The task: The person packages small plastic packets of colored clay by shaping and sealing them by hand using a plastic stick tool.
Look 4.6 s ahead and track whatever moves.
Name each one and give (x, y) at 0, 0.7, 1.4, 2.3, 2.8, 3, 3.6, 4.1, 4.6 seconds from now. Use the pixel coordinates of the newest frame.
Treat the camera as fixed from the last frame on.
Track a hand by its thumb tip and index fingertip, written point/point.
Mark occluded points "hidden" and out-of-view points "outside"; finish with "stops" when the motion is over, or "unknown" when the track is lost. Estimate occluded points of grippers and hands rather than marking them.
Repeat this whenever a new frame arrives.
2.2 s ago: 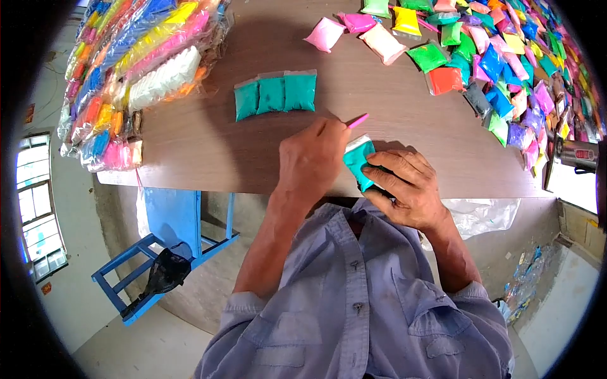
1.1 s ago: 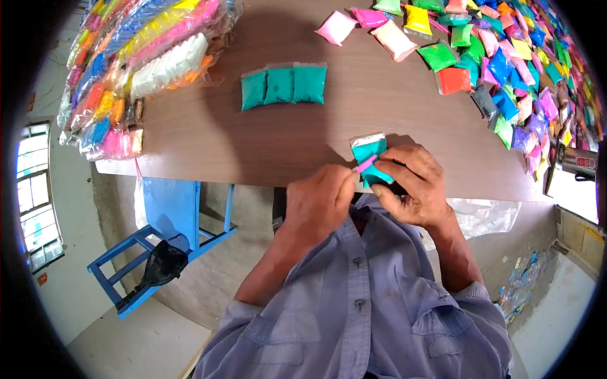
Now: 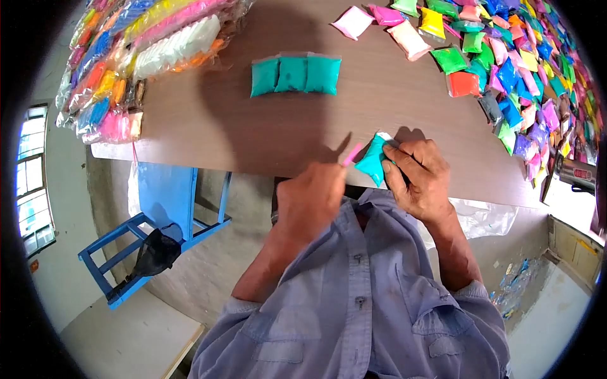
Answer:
pink plastic stick tool: (351, 155) (311, 151) (184, 108) (162, 117) (164, 113) (167, 110) (186, 101) (195, 99) (198, 101)
teal clay packet: (376, 159) (375, 158) (371, 162) (267, 66) (261, 74) stops
teal clay packet: (477, 73) (477, 73) (477, 73) (477, 73) (477, 73) (477, 73) (477, 73) (476, 70) (503, 77)
left hand: (337, 172)/(334, 171) (313, 168)/(312, 166) (197, 112)/(199, 117) (193, 120)/(192, 122) (192, 119)/(194, 119) (193, 118)/(194, 119) (196, 118)/(198, 118) stops
right hand: (388, 164)/(391, 152) (386, 163)/(389, 152) (363, 187)/(370, 154) (267, 81)/(254, 62) (265, 90)/(252, 70) (262, 92)/(251, 68) (399, 66)/(399, 49) (484, 84)/(482, 67) (517, 91)/(516, 80)

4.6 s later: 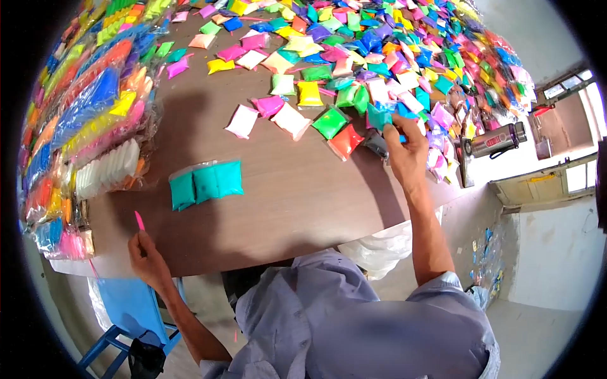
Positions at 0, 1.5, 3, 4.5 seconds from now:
pink plastic stick tool: (140, 223) (166, 245) (285, 229) (383, 222)
teal clay packet: (379, 117) (318, 202) (389, 218) (383, 220)
left hand: (142, 233)/(142, 231) (314, 214)/(306, 198) (263, 224)/(264, 232) (357, 231)/(361, 226)
right hand: (391, 127)/(388, 117) (327, 197)/(319, 192) (399, 217)/(404, 209) (392, 220)/(394, 215)

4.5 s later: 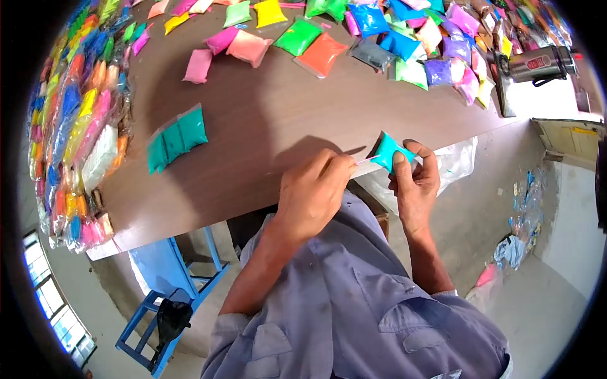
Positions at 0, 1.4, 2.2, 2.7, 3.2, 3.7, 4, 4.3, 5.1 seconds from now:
pink plastic stick tool: (364, 161) (383, 148) (382, 143) (373, 137) (371, 138) (367, 152) (373, 155) (386, 148) hidden
teal clay packet: (391, 153) (392, 152) (390, 157) (388, 160) (393, 161) (374, 160) (373, 159) (380, 158) (372, 153)
left hand: (344, 171)/(347, 164) (368, 158)/(365, 156) (366, 151)/(364, 150) (364, 150)/(359, 152) (360, 157)/(357, 158) (354, 163)/(352, 162) (359, 163)/(354, 164) (367, 155)/(366, 156) (359, 171)/(356, 172)
right hand: (398, 155)/(405, 147) (399, 152)/(405, 146) (393, 161)/(409, 153) (394, 167)/(402, 166) (395, 174)/(408, 169) (381, 181)/(380, 173) (381, 181)/(378, 173) (381, 181)/(378, 172) (380, 179)/(382, 175)

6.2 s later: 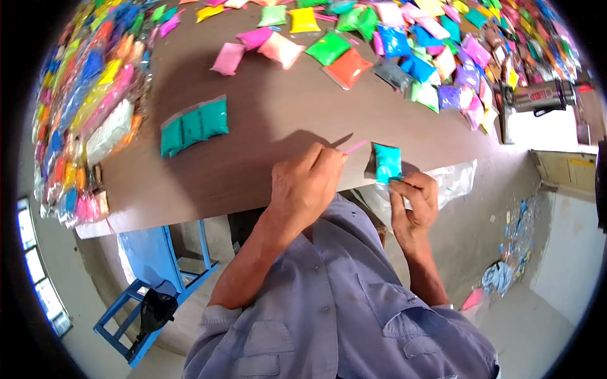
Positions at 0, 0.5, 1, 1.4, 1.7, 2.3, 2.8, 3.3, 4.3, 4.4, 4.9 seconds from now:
pink plastic stick tool: (352, 149) (244, 159) (233, 175) stops
teal clay packet: (387, 163) (321, 149) (289, 161) (281, 155) (277, 159) (276, 142) (281, 138) (280, 139) (276, 162) (278, 160) (274, 163)
left hand: (340, 163)/(337, 162) (233, 173)/(229, 170) (284, 152)/(281, 147) (273, 146)/(273, 145) (266, 147)/(267, 151) (272, 149)/(269, 149) (272, 152)/(272, 147) (281, 156)/(276, 140) (267, 151)/(267, 145) (267, 152)/(269, 144) (263, 148)/(265, 143)
right hand: (393, 189)/(395, 184) (339, 142)/(341, 139) (295, 151)/(297, 147) (290, 148)/(294, 150) (282, 152)/(286, 153) (275, 146)/(278, 143) (281, 140)/(283, 135) (284, 137)/(283, 136) (280, 147)/(282, 150) (284, 143)/(286, 147) (280, 148)/(282, 149)

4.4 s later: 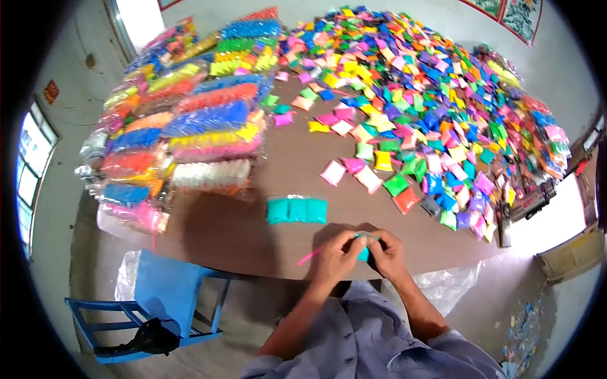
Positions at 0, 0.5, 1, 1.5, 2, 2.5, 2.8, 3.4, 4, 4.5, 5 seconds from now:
teal clay packet: (363, 247) (361, 248) (364, 241) (368, 235) (370, 233) (368, 239) (363, 246) (361, 247) (365, 236) (367, 232) (367, 231)

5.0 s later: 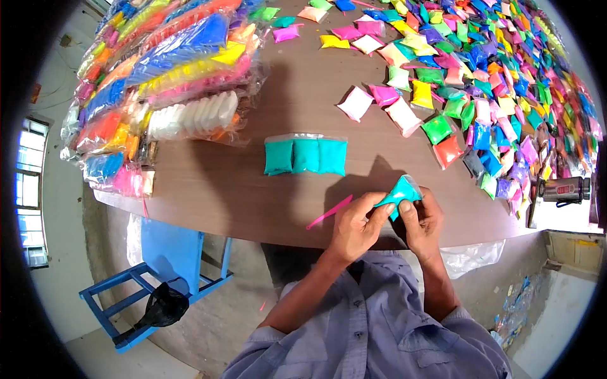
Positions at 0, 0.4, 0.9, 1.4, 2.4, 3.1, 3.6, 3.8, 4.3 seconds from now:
teal clay packet: (400, 195) (399, 200) (395, 207) (389, 214) (394, 204) (397, 196) stops
left hand: (390, 206)/(388, 196) (390, 206)/(387, 199) (390, 207)/(387, 200) (388, 205)/(384, 199) (392, 208)/(384, 204) (391, 212)/(380, 210) (392, 212)/(383, 202) stops
right hand: (404, 203)/(403, 193) (402, 206)/(401, 198) (398, 210)/(399, 204) (397, 209)/(398, 208) (407, 203)/(404, 208) (416, 192)/(406, 201) (416, 190)/(406, 199) (415, 190)/(405, 201) (411, 195)/(404, 202)

